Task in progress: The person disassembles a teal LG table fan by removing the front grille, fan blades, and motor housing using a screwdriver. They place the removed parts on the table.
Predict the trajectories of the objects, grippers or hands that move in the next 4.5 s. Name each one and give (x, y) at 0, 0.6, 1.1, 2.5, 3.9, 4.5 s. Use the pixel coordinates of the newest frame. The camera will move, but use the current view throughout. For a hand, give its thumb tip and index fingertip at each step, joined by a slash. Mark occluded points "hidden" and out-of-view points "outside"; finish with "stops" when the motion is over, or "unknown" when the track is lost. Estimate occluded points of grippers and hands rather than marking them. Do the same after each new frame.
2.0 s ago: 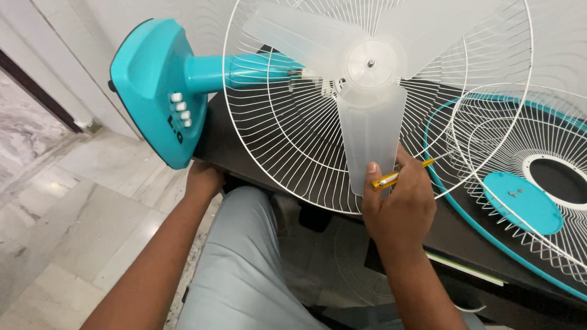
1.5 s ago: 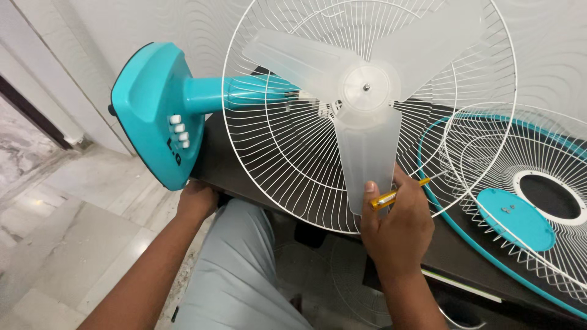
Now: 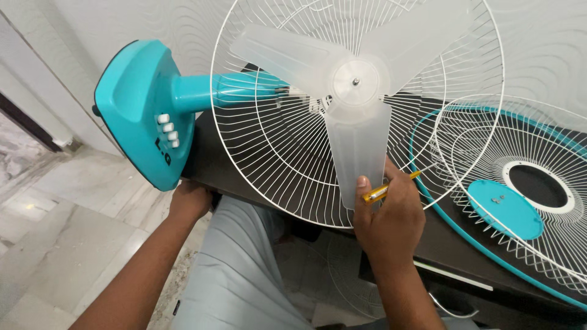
yellow screwdriver: (393, 185) (395, 189) (391, 186) (395, 185) (406, 187) (404, 189)
translucent three-blade fan propeller: (355, 82) (359, 85) (354, 85) (357, 82) (373, 83) (371, 85)
left hand: (207, 191)/(208, 188) (206, 190)/(209, 186) (209, 191)/(211, 189) (208, 191)/(207, 187) (363, 217)/(371, 209) (350, 264)/(361, 257)
right hand: (360, 177)/(382, 167) (364, 180)/(386, 168) (360, 178)/(381, 167) (362, 178)/(385, 167) (373, 181)/(398, 161) (378, 181)/(398, 164)

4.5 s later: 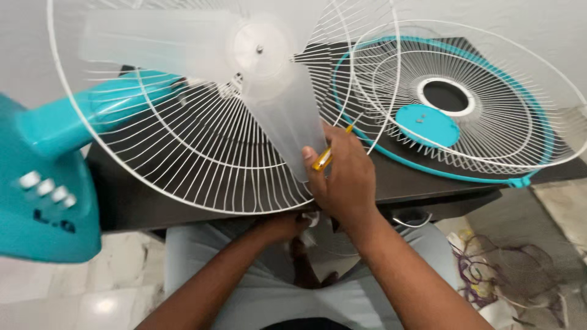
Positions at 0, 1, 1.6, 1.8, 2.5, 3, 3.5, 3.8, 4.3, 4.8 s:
yellow screwdriver: (333, 148) (332, 135) (331, 105) (327, 117) (333, 161) (440, 205) (526, 106) (493, 115) (418, 148) (382, 171)
translucent three-blade fan propeller: (259, 50) (255, 21) (250, 49) (239, 49) stops
white blade cap nut: (311, 219) (226, 121) (257, 106) (256, 101) (278, 122) (376, 179) (493, 110) (476, 124) (476, 119) (476, 119)
left hand: (311, 223)/(319, 212) (241, 148)/(233, 118) (258, 124)/(261, 105) (258, 121)/(263, 98) (269, 164)/(282, 126) (366, 263)/(364, 170) (259, 172)/(226, 121) (257, 174)/(226, 123) (254, 186)/(239, 135) (246, 187)/(238, 145)
right hand: (306, 149)/(319, 124) (298, 135)/(315, 113) (293, 108)/(311, 94) (286, 117)/(309, 101) (282, 163)/(296, 140) (352, 209)/(400, 165) (474, 127)/(512, 104) (467, 137)/(491, 117) (378, 137)/(400, 118) (350, 158)/(370, 146)

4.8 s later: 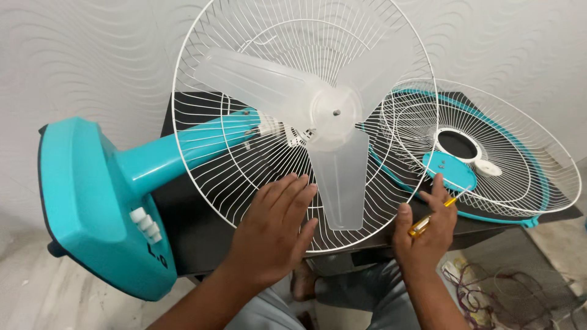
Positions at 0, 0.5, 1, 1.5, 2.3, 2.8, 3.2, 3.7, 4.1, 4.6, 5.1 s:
yellow screwdriver: (434, 215) (438, 216) (428, 214) (430, 219) (432, 219) (435, 227) (465, 219) (339, 154) (376, 210) (381, 242) (357, 239)
left hand: (316, 223)/(314, 185) (254, 287)/(271, 243) (229, 263)/(262, 235) (230, 259)/(265, 233) (228, 264)/(264, 238) (232, 264)/(268, 239) (252, 279)/(269, 221) (287, 231)/(276, 190) (294, 228)/(286, 198) outside outside
right hand: (402, 200)/(421, 191) (419, 213)/(419, 199) (409, 215)/(408, 213) (410, 216)/(408, 218) (415, 216)/(414, 220) (416, 224)/(414, 225) (405, 194)/(415, 195) (294, 155)/(311, 145) (325, 206)/(345, 195) (342, 248)/(358, 212) (328, 254)/(341, 216)

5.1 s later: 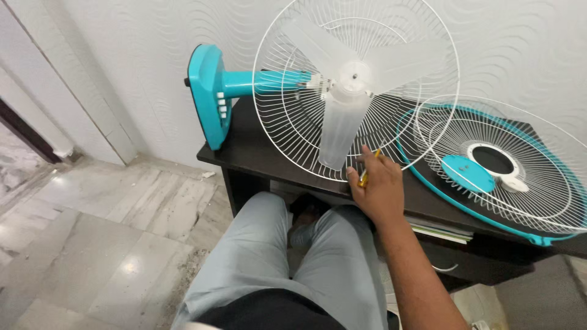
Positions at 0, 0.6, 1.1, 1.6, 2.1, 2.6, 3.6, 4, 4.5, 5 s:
left hand: (221, 280)/(213, 278) (276, 219)/(266, 219) (254, 266)/(241, 259) (331, 147)/(326, 122) (337, 151)/(318, 127) (340, 163)/(318, 134) (344, 180)/(319, 137) (345, 183)/(319, 140) (347, 193)/(319, 137) (344, 199)/(321, 140)
right hand: (350, 171)/(364, 147) (353, 157)/(360, 156) (346, 161)/(353, 158) (341, 163)/(353, 149) (348, 182)/(353, 158) (351, 185)/(356, 156) (357, 184)/(359, 163) (358, 188)/(358, 168) (356, 183)/(359, 166) (350, 170)/(359, 169)

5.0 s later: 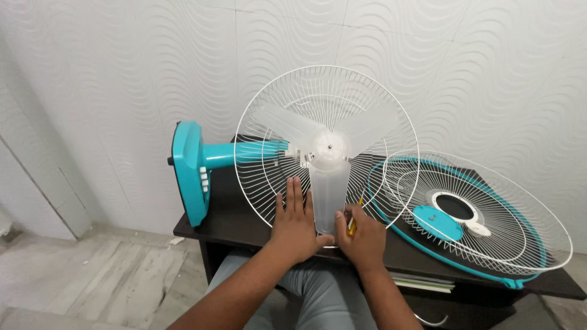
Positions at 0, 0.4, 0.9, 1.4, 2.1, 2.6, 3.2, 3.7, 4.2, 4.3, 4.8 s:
yellow screwdriver: (356, 215) (355, 217) (348, 209) (345, 204) (342, 209) (344, 209) (346, 209) (344, 212) (347, 212) stops
left hand: (335, 240)/(307, 188) (308, 195)/(306, 174) (314, 206)/(302, 168) (318, 210)/(302, 169) (320, 212)/(301, 171) (320, 212)/(302, 170) (319, 213)/(303, 170) (321, 213)/(304, 170) stops
right hand: (338, 214)/(345, 212) (343, 210)/(346, 212) (334, 196)/(337, 199) (331, 194)/(332, 189) (329, 196)/(332, 191) (332, 197)/(336, 196) (335, 197)/(336, 198) (339, 198)/(340, 200) (341, 198)/(343, 200) (342, 202)/(345, 205) (344, 201)/(345, 205)

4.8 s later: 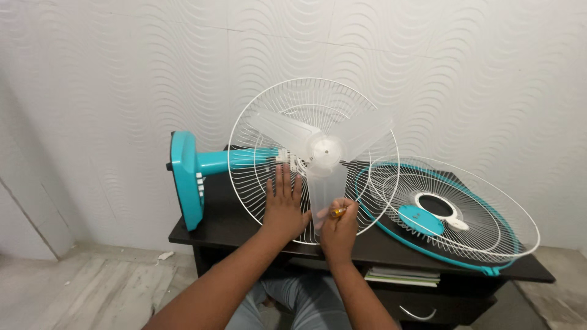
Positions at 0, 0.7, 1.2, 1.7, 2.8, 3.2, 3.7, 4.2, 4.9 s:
yellow screwdriver: (338, 213) (378, 223) (496, 208) (480, 211) (343, 172) (337, 162) (331, 158) (333, 157) (329, 153)
translucent three-blade fan propeller: (327, 152) (366, 152) (468, 184) (450, 203) (429, 192) stops
left hand: (313, 211)/(296, 173) (314, 213)/(295, 176) (313, 213)/(293, 176) (314, 213)/(294, 176) (311, 220)/(292, 180) (310, 226)/(291, 184) (290, 202)/(281, 184) (240, 187)/(244, 175) (236, 187)/(246, 174)
right hand: (333, 200)/(334, 204) (371, 210)/(373, 208) (489, 205)/(497, 204) (475, 213)/(483, 212) (325, 170)/(335, 165) (317, 166)/(326, 158) (296, 167)/(318, 154) (299, 169)/(316, 156) (298, 172)/(313, 155)

